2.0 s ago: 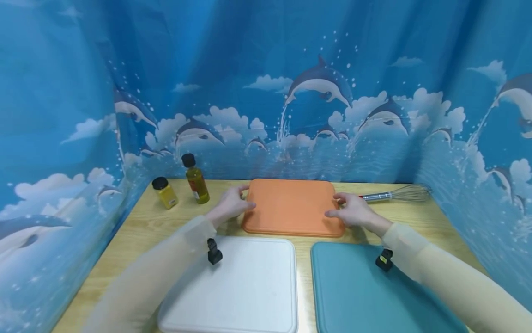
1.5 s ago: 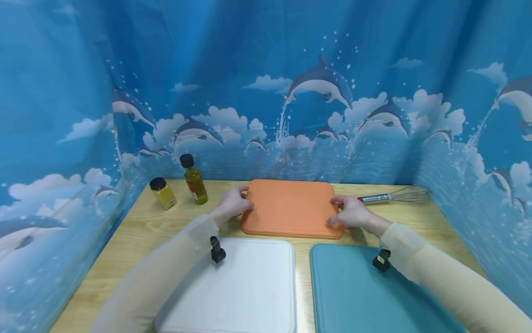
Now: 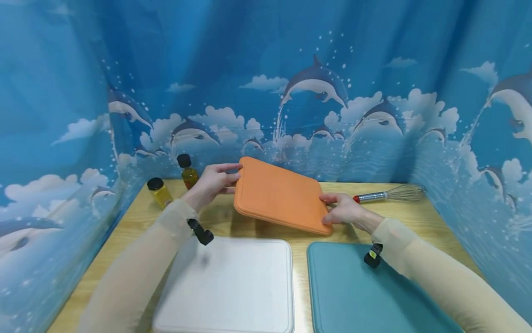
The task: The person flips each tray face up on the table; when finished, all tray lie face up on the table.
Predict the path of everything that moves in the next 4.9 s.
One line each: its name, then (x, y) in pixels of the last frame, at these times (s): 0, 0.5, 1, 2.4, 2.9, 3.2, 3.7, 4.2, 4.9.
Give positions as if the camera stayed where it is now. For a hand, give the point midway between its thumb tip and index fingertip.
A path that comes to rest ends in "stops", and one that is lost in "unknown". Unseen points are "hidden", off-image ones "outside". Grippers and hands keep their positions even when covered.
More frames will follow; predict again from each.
orange tray: (281, 195) (281, 187) (281, 181) (301, 179) (303, 177) (307, 173) (313, 171) (321, 173) (313, 174)
left hand: (240, 169) (245, 150) (255, 135) (292, 122) (296, 123) (289, 131) (284, 154) (274, 176) (265, 191)
right hand: (320, 209) (315, 209) (308, 207) (300, 155) (300, 154) (309, 150) (328, 148) (348, 148) (346, 157)

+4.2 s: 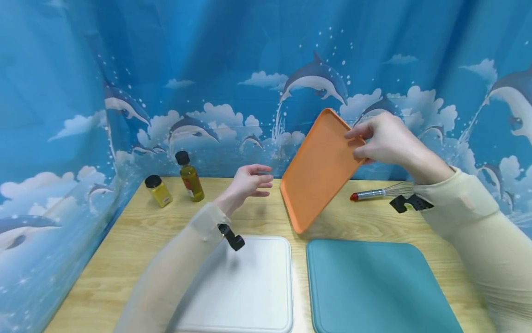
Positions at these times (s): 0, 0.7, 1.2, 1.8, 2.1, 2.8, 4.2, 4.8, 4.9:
orange tray: (321, 170) (312, 171) (302, 174) (288, 186) (282, 197) (278, 204) stops
left hand: (273, 173) (264, 188) (252, 187) (239, 182) (236, 187) (234, 192) (197, 229) (185, 246) (185, 246)
right hand: (347, 145) (345, 155) (342, 164) (327, 188) (320, 203) (313, 213) (287, 256) (282, 272) (282, 273)

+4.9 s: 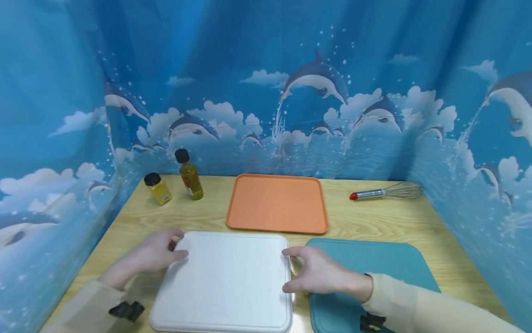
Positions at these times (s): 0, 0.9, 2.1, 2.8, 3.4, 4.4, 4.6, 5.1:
white tray: (228, 279) (216, 276) (200, 268) (203, 259) (226, 256) (258, 250) (261, 250) (260, 238)
left hand: (184, 244) (167, 237) (153, 210) (174, 190) (211, 179) (258, 170) (260, 169) (241, 181)
right hand: (281, 272) (271, 269) (254, 274) (242, 270) (242, 235) (251, 209) (255, 209) (283, 199)

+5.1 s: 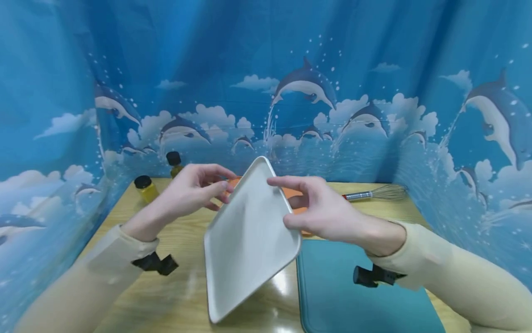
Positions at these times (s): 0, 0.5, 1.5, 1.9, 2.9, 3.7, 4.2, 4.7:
white tray: (251, 239) (251, 217) (238, 236) (216, 258) (201, 277) (202, 279) (194, 267) (194, 267)
left hand: (232, 183) (195, 206) (181, 224) (158, 231) unknown
right hand: (273, 199) (291, 190) (283, 218) (269, 249) (256, 284) (256, 280) (283, 252) (327, 236)

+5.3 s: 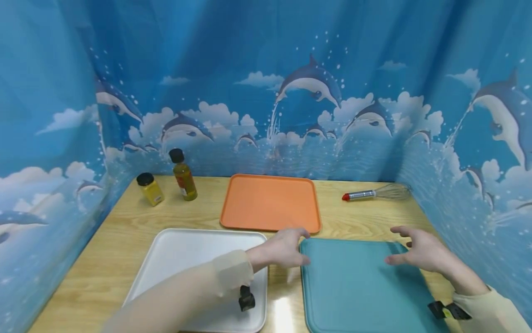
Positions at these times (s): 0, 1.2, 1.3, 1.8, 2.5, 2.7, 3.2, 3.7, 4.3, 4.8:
teal tray: (367, 288) (369, 281) (369, 280) (365, 272) (358, 242) (356, 236) (358, 231) (373, 230) (377, 232) (383, 224)
left hand: (310, 250) (314, 253) (313, 252) (308, 229) (317, 183) (317, 176) (325, 166) (337, 159) (342, 160) (344, 164)
right hand: (387, 244) (398, 262) (398, 262) (392, 255) (375, 234) (370, 230) (361, 212) (345, 187) (338, 193) (358, 188)

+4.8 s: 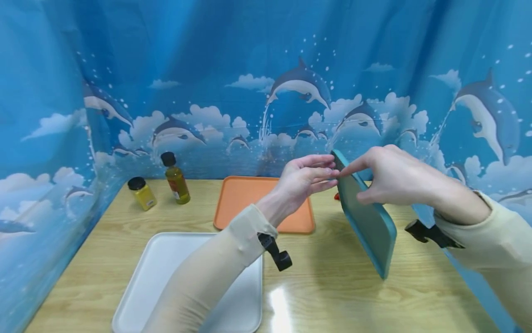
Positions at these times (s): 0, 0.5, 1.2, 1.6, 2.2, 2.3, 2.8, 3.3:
teal tray: (367, 216) (377, 213) (385, 202) (389, 193) (370, 206) (366, 210) (347, 228) hidden
left hand: (334, 164) (326, 201) (326, 223) (331, 217) (296, 211) (292, 212) (279, 215) unknown
right hand: (349, 186) (377, 174) (408, 159) (420, 153) (420, 183) (416, 189) (396, 216) unknown

